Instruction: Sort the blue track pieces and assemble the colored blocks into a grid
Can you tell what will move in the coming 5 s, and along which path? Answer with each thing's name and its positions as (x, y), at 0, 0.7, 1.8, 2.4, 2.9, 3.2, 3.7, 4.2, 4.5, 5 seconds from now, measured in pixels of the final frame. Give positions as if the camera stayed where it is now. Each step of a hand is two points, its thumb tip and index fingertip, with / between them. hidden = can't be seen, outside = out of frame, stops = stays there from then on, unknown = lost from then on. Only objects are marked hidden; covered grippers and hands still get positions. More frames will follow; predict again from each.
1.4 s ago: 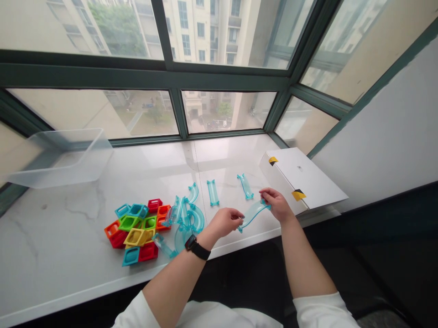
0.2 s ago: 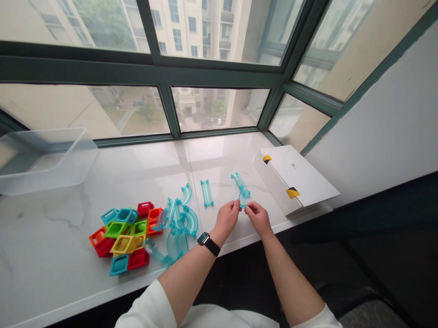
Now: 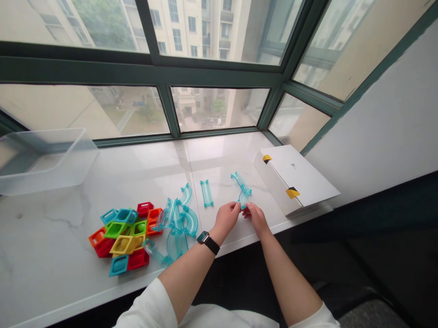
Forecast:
wavy blue track piece: (244, 199) (247, 177) (241, 182) stops
left hand: (239, 203)/(241, 213) (241, 225)/(242, 222) (240, 223)/(242, 221) (240, 222)/(242, 221) (240, 223)/(241, 221) (240, 222)/(241, 221) (239, 223)/(242, 221) (237, 225)/(241, 223) (213, 242)/(219, 238) (143, 279)/(147, 285)
right hand: (247, 203)/(243, 210) (253, 186)/(253, 190) (250, 188)/(249, 191) (249, 188)/(249, 191) (248, 189)/(249, 190) (249, 190)/(249, 191) (249, 192)/(250, 189) (247, 211)/(248, 210) (230, 219)/(230, 217) (182, 234)/(183, 230)

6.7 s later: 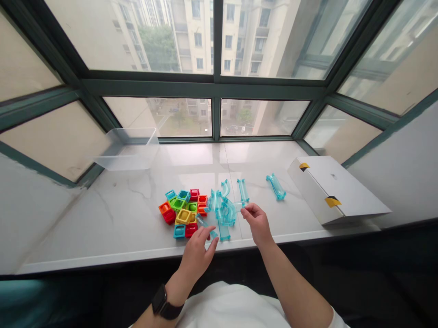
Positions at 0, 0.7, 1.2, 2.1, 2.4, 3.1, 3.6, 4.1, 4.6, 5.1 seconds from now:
curved blue track piece: (230, 210) (214, 206) (218, 208) (241, 219) (233, 202) (240, 198) (262, 186) stops
left hand: (216, 237)/(217, 227) (218, 211)/(222, 217) (222, 214)/(223, 230) (235, 230)/(237, 232) (231, 221)/(230, 223) (231, 222)/(231, 212) (214, 231)/(217, 227) (215, 231)/(218, 228) (213, 231)/(216, 228) (211, 230)/(214, 226)
right hand: (242, 209)/(245, 213) (233, 209)/(233, 210) (222, 222)/(221, 219) (239, 211)/(238, 217) (232, 220)/(231, 215) (246, 215)/(243, 213) (263, 197)/(261, 196) stops

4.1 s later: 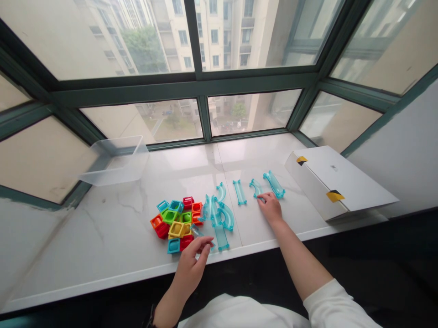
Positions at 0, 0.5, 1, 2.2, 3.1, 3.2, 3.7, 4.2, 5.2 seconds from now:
straight blue track piece: (214, 210) (214, 210) (214, 210) (213, 207) (209, 203) (209, 205) (209, 211) (206, 216) (204, 225)
left hand: (210, 245)/(214, 239) (208, 245)/(213, 239) (207, 243)/(211, 237) (206, 243)/(211, 237) (205, 242)/(210, 236) (207, 239)/(208, 229) (217, 228)/(213, 215) (215, 227)/(212, 231) (202, 211)/(207, 217)
right hand: (260, 199)/(257, 197) (260, 199)/(258, 197) (260, 200)/(258, 197) (216, 221)/(213, 215) (224, 216)/(220, 217) (225, 222)/(219, 222) (223, 235)/(216, 233) (218, 237)/(214, 233) (214, 242)/(211, 241)

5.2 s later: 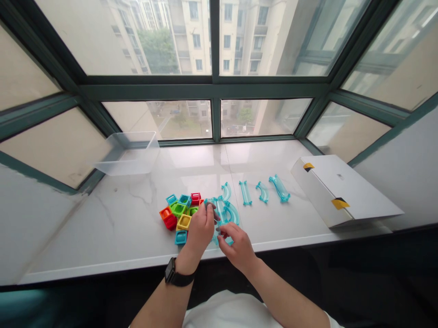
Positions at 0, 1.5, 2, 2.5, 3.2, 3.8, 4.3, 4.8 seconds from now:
straight blue track piece: (215, 217) (237, 204) (245, 189) stops
left hand: (211, 205)/(215, 211) (227, 217)/(225, 208) (214, 232)/(216, 226) (212, 235)/(216, 230) (238, 211)/(241, 205) (243, 202)/(244, 199) stops
right hand: (221, 236)/(218, 235) (249, 221)/(244, 218) (254, 201)/(248, 199) stops

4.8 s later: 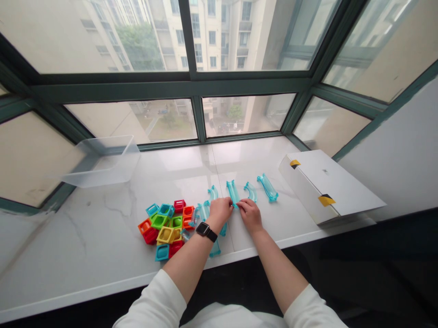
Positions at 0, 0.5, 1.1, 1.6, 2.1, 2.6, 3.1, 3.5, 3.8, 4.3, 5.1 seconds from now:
curved blue track piece: (198, 214) (198, 214) (198, 214) (198, 214) (198, 214) (198, 214) (198, 214) (197, 215) (196, 216) (188, 213) (201, 212)
left hand: (231, 206)/(232, 205) (231, 206)/(231, 206) (231, 206)/(231, 206) (231, 207)/(231, 206) (231, 206)/(231, 206) (224, 208)/(224, 205) (190, 229)/(189, 218) (193, 225)/(195, 216) (190, 225)/(191, 225) (182, 222)/(179, 224) (188, 224)/(181, 225)
right hand: (241, 204)/(236, 204) (241, 205)/(236, 204) (240, 205)/(235, 204) (241, 205)/(235, 204) (241, 205)/(236, 204) (240, 206)/(237, 202) (238, 215)/(235, 213) (233, 220)/(229, 218) (232, 220)/(227, 220) (232, 221)/(227, 220) (224, 218)/(219, 208)

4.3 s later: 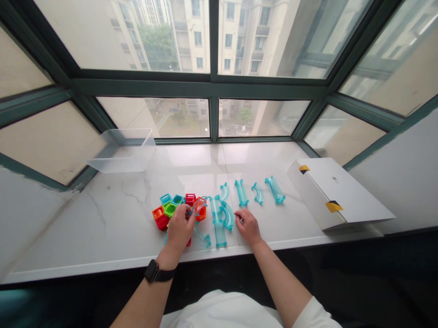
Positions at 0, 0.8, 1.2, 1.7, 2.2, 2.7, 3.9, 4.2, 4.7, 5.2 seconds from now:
curved blue track piece: (198, 204) (212, 204) (215, 214) (218, 225) (226, 206) (225, 208) (264, 192) (260, 187) stops
left hand: (194, 212)/(191, 212) (202, 212)/(195, 213) (210, 215)/(204, 217) (214, 219)/(210, 216) (227, 226)/(223, 218) (226, 224)/(223, 221) (261, 216)/(262, 204) stops
right hand: (238, 216)/(234, 216) (234, 211)/(230, 202) (229, 216)/(229, 217) (227, 225)/(237, 235) (233, 220)/(233, 221) (231, 227)/(234, 229) (273, 204)/(270, 202) (267, 200)/(263, 198) (264, 200)/(260, 199) (263, 201)/(259, 199)

